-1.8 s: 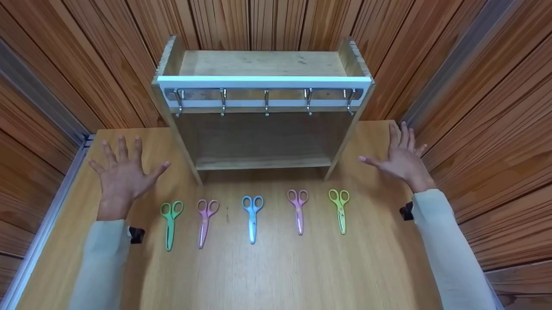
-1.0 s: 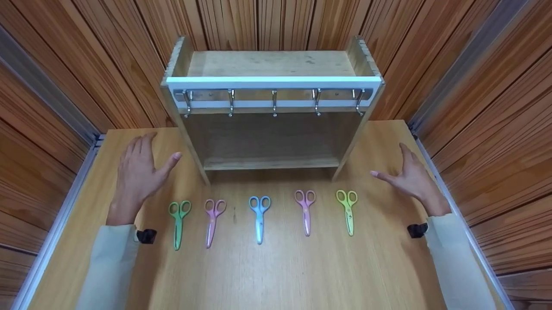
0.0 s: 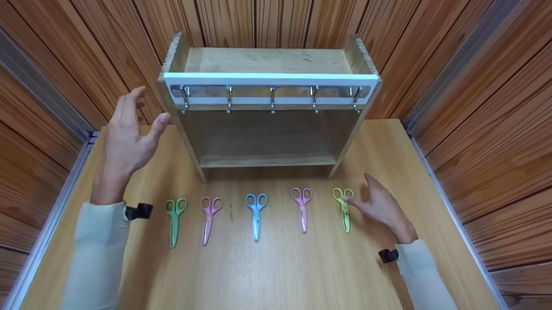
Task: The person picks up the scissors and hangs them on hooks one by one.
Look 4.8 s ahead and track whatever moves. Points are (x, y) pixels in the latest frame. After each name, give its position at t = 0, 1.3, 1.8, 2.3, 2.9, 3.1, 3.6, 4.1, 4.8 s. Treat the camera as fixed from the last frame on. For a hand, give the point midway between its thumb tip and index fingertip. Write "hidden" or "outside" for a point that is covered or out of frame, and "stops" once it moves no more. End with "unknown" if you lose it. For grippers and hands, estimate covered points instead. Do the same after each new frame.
yellow-green scissors: (344, 207) (344, 207) (344, 206) (343, 205) (347, 194) (343, 189) (338, 175) (343, 160) (348, 139)
left hand: (161, 102) (189, 63) (194, 63) stops
right hand: (360, 186) (347, 199) (348, 201) (349, 206) (346, 198) (343, 192) (334, 176) (338, 159) (341, 133)

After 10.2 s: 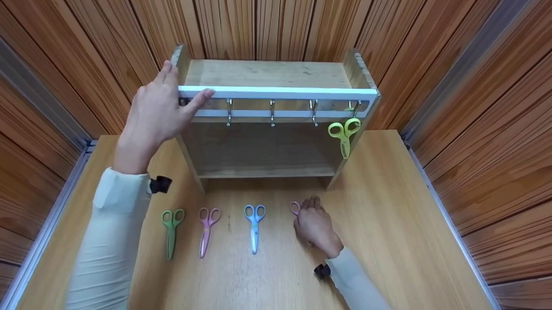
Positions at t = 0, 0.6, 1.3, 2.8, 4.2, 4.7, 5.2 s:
pink scissors: (301, 217) (305, 210) (306, 184) (309, 142) stops
right hand: (308, 209) (302, 213) (298, 182) (301, 137) (281, 190) (256, 213) (256, 219)

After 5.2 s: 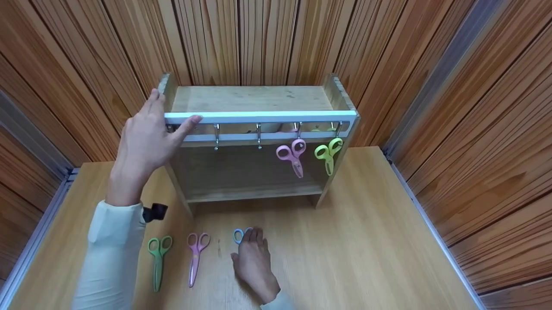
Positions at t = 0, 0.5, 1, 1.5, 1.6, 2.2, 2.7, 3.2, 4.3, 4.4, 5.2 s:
blue scissors: (243, 244) (243, 242) (253, 255) (248, 243) (246, 242) (249, 219) (258, 198) (261, 176) (255, 163) stops
right hand: (246, 242) (249, 246) (252, 242) (250, 248) (248, 245) (242, 220) (252, 195) (255, 168) (250, 154) (250, 154) (263, 158)

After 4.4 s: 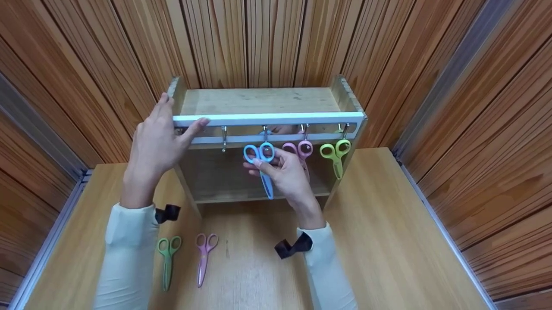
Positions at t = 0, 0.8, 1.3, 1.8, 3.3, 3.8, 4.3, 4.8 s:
pink scissors: (204, 254) (204, 254) (204, 254) (204, 254) (204, 254) (211, 245) (211, 244) (211, 238)
left hand: (193, 109) (193, 109) (186, 132) (202, 196) (215, 244) stops
right hand: (257, 156) (270, 160) (288, 164) (334, 146) (337, 100) stops

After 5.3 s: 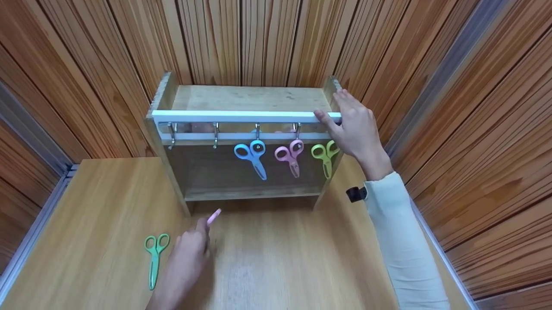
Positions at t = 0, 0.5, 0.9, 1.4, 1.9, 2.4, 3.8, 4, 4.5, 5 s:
pink scissors: (207, 225) (206, 212) (203, 195) (207, 174) (206, 164) (210, 162) stops
left hand: (212, 230) (215, 211) (213, 194) (215, 170) (212, 159) (215, 159) (191, 204) (182, 214) (170, 236) (159, 247)

